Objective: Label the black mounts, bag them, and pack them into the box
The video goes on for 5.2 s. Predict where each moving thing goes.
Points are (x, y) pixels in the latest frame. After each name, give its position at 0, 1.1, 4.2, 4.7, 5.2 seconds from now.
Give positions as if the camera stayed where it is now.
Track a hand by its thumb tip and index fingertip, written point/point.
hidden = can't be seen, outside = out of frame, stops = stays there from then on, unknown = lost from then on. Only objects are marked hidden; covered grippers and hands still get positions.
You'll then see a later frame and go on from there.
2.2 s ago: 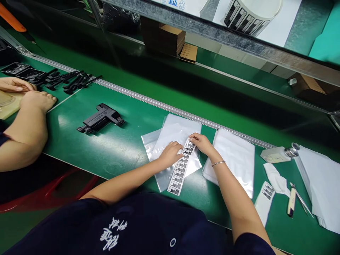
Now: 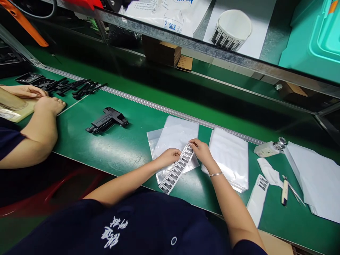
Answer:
long strip of black-and-white labels: (177, 169) (153, 114) hidden hidden (153, 148)
orange and blue tape dispenser: hidden outside hidden outside (333, 131)
left hand: (180, 160)/(182, 159) (181, 155)/(180, 152) unknown
right hand: (191, 144)/(188, 144) (189, 158)/(186, 154) unknown

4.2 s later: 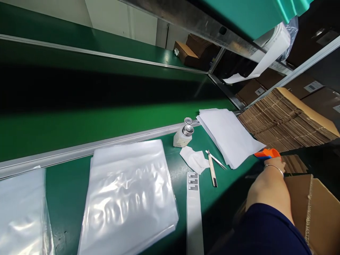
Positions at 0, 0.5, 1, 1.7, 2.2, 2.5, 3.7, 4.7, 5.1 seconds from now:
orange and blue tape dispenser: hidden (288, 160) hidden hidden hidden hidden (282, 196) outside outside

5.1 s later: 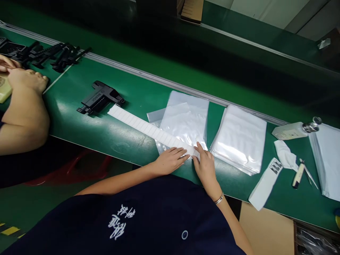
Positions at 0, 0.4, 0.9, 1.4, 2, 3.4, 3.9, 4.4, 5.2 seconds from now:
right hand: (195, 155)/(196, 142) (195, 157)/(196, 144) (196, 156)/(196, 143) (196, 156)/(195, 144) (196, 151)/(195, 155) (199, 147)/(200, 152) (192, 148)/(195, 152) stops

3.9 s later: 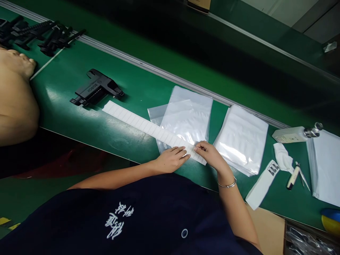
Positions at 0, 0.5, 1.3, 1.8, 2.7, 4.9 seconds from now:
right hand: (194, 148)/(196, 152) (193, 149)/(196, 153) (192, 149)/(193, 151) (193, 148)/(193, 151) (197, 145)/(200, 149) outside

